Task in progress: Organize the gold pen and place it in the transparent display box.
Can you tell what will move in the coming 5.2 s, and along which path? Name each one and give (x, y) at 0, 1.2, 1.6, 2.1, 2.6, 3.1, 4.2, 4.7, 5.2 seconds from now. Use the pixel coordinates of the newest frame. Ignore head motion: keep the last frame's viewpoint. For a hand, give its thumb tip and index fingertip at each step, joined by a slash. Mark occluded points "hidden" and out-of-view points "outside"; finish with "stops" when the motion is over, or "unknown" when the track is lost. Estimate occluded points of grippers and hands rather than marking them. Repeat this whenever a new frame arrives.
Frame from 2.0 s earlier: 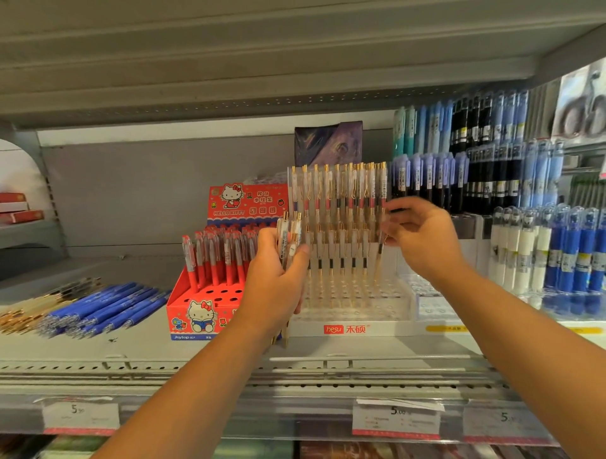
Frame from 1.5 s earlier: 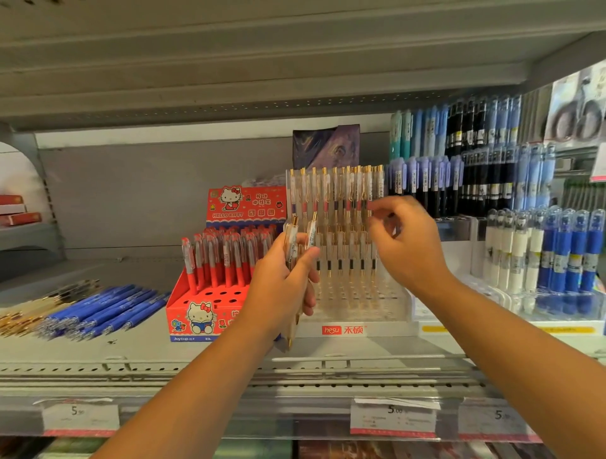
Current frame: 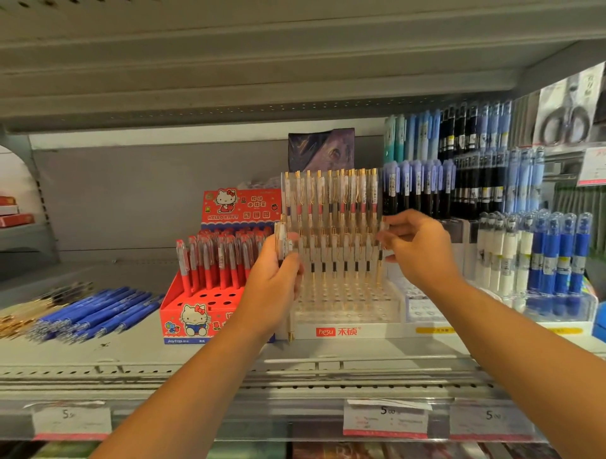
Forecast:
bunch of gold pens: (285, 270) (275, 265) (258, 257) (250, 261) (269, 254) (282, 256) hidden hidden hidden
gold pen: hidden (289, 273) (297, 254) (297, 248) (292, 265) hidden hidden hidden hidden
gold pen: hidden hidden hidden hidden hidden hidden (274, 253) (280, 255) (290, 260)
left hand: (293, 253)/(305, 238) (292, 241)/(300, 227) (269, 234)/(280, 229) (253, 256)/(263, 251) (273, 247)/(284, 235) (289, 251)/(295, 236) (288, 249)/(280, 228) (292, 254)/(282, 231) (304, 257)/(295, 235)
right hand: (381, 232)/(383, 222) (300, 251)/(293, 242) (299, 235)/(300, 227) (293, 227)/(301, 209) (293, 245)/(287, 235) (293, 241)/(298, 230) (298, 244)/(293, 231) (304, 248)/(300, 238) (291, 230)/(299, 212)

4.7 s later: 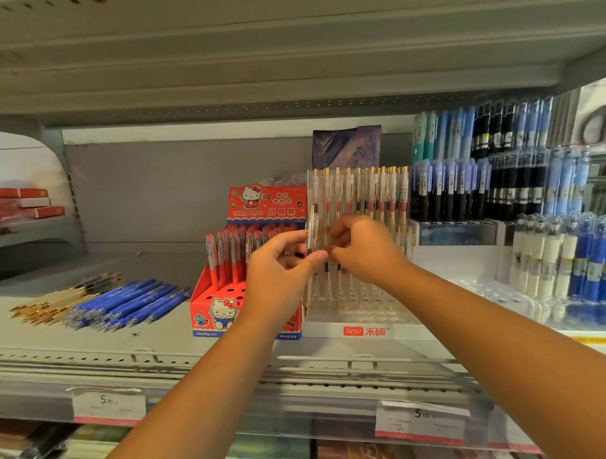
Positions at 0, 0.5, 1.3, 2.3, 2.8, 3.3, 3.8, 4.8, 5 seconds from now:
gold pen: (311, 252) (321, 257) (352, 245) hidden hidden hidden hidden hidden hidden
bunch of gold pens: hidden hidden hidden hidden hidden (27, 305) (57, 304) (50, 305) (42, 305)
left hand: (322, 251)/(313, 228) (335, 255)/(327, 232) (329, 256)/(338, 220) (283, 260)/(288, 234) (76, 300)/(88, 276) (36, 285)/(29, 288) (81, 292)/(70, 295) (60, 299)/(47, 306) (68, 298)/(41, 300)
right hand: (331, 246)/(328, 236) (323, 227)/(331, 209) (351, 224)/(360, 209) (302, 257)/(295, 240) (130, 280)/(139, 267) (68, 273)/(90, 276) (85, 283)/(101, 285) (112, 260)/(119, 268) (106, 260)/(112, 266)

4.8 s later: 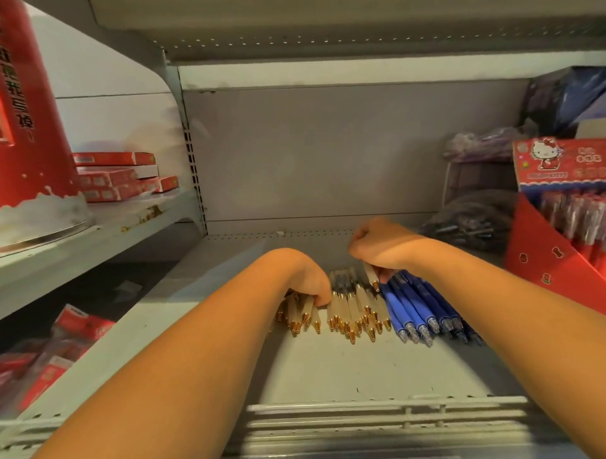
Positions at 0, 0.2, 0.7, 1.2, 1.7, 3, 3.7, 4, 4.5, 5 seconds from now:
bunch of gold pens: (300, 309) (296, 310) (289, 305) (283, 283) (312, 238) outside outside outside outside outside
gold pen: (369, 273) (365, 274) (354, 279) (364, 259) (392, 230) outside outside outside hidden hidden
left hand: (314, 300)/(303, 312) (325, 298)/(305, 305) (297, 298)/(292, 309) (292, 298)/(288, 293) (331, 242)/(329, 243) outside outside outside outside outside
right hand: (355, 245)/(356, 254) (355, 245)/(352, 252) (343, 254)/(340, 256) (358, 226)/(349, 226) (387, 215)/(401, 180) outside outside outside outside outside

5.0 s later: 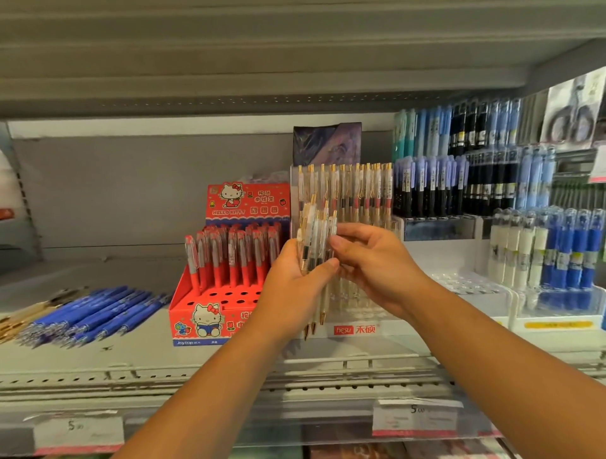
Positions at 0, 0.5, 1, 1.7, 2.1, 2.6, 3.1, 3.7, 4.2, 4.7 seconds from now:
bunch of gold pens: (315, 263) (300, 259) (306, 261) (306, 262) (311, 262) (315, 269) (314, 267) (315, 266) (317, 267) (305, 266)
gold pen: (329, 263) (353, 242) (363, 231) (350, 262) hidden hidden hidden hidden hidden hidden
gold pen: hidden hidden hidden hidden (325, 246) (356, 252) (373, 240) (362, 262) hidden hidden
gold pen: hidden hidden hidden hidden hidden hidden hidden hidden (328, 263) (351, 255)
left hand: (334, 260)/(328, 233) (323, 251)/(317, 237) (330, 256)/(322, 240) (328, 257)/(322, 241) (331, 259)/(328, 238) (338, 262)/(335, 249) (339, 258)/(332, 246) (339, 261)/(333, 250) (348, 270)/(335, 248) (323, 255)/(325, 256)
right hand: (330, 240)/(324, 228) (364, 222)/(365, 191) (368, 211)/(378, 191) (345, 249)/(349, 237) (346, 228)/(354, 209) (356, 225)/(374, 203) (372, 219)/(386, 204) (355, 244)/(364, 233) (346, 236)/(342, 222) (364, 227)/(368, 216)

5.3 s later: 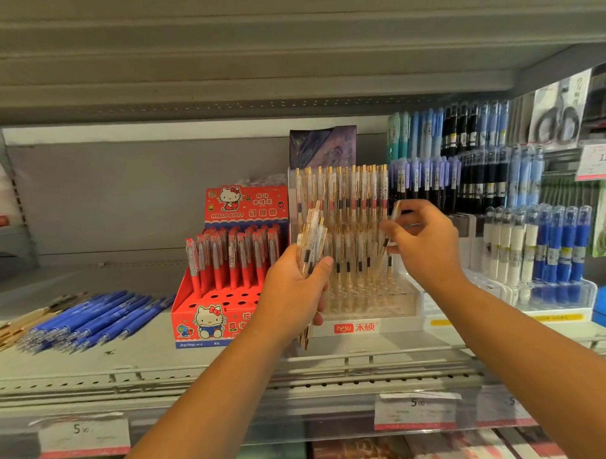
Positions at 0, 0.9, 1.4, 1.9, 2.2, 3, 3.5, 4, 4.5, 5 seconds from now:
gold pen: hidden hidden (329, 265) (383, 252) (406, 239) hidden hidden hidden hidden hidden
gold pen: hidden hidden hidden hidden hidden (330, 259) (333, 268) (378, 238) (396, 244) (395, 261)
left hand: (326, 256)/(328, 254) (334, 252)/(333, 242) (338, 253)/(337, 241) (335, 264)/(335, 247) (342, 264)/(338, 250) (334, 253)/(334, 247) (336, 255)/(336, 252) (318, 246)/(318, 244) (313, 248)/(320, 251) (318, 250)/(319, 250)
right hand: (383, 219)/(396, 205) (334, 246)/(330, 226) (334, 259)/(327, 235) (397, 220)/(406, 210) (413, 212)/(426, 199) (375, 232)/(376, 220) (339, 250)/(334, 242) (396, 212)/(401, 199) (400, 221)/(398, 206) (404, 240)/(395, 225)

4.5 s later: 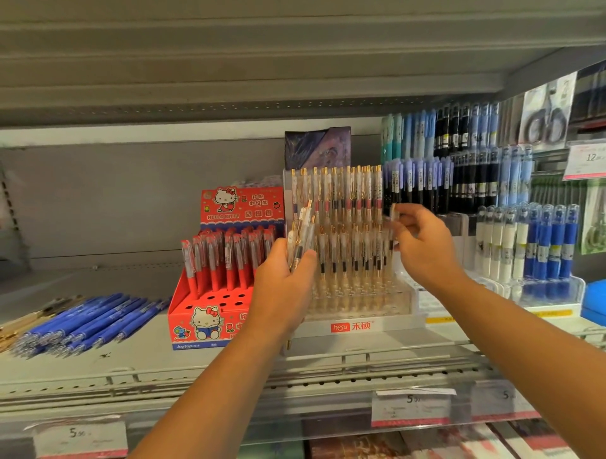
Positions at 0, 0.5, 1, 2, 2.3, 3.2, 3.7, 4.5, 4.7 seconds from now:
bunch of gold pens: (297, 260) (300, 261) (304, 263) (263, 270) (266, 270) (267, 272) (270, 273) (265, 268) (261, 267)
gold pen: (391, 243) (390, 261) hidden hidden hidden hidden hidden hidden hidden
gold pen: hidden hidden hidden (313, 256) (309, 250) (297, 265) (300, 272) hidden hidden
gold pen: hidden hidden hidden hidden hidden hidden hidden (289, 287) (305, 263)
left hand: (309, 248)/(317, 251) (314, 250)/(315, 250) (323, 252)/(321, 242) (278, 246)/(283, 253) (282, 246)/(286, 252) (283, 246)/(284, 250) (286, 249)/(291, 257) (280, 242)/(286, 247) (274, 241)/(281, 246)
right hand: (394, 221)/(392, 206) (398, 240)/(390, 225) (344, 232)/(342, 220) (322, 223)/(311, 218) (315, 222)/(312, 205) (293, 246)/(290, 225) (298, 256)/(295, 230) (298, 265)/(290, 243) (321, 236)/(320, 214)

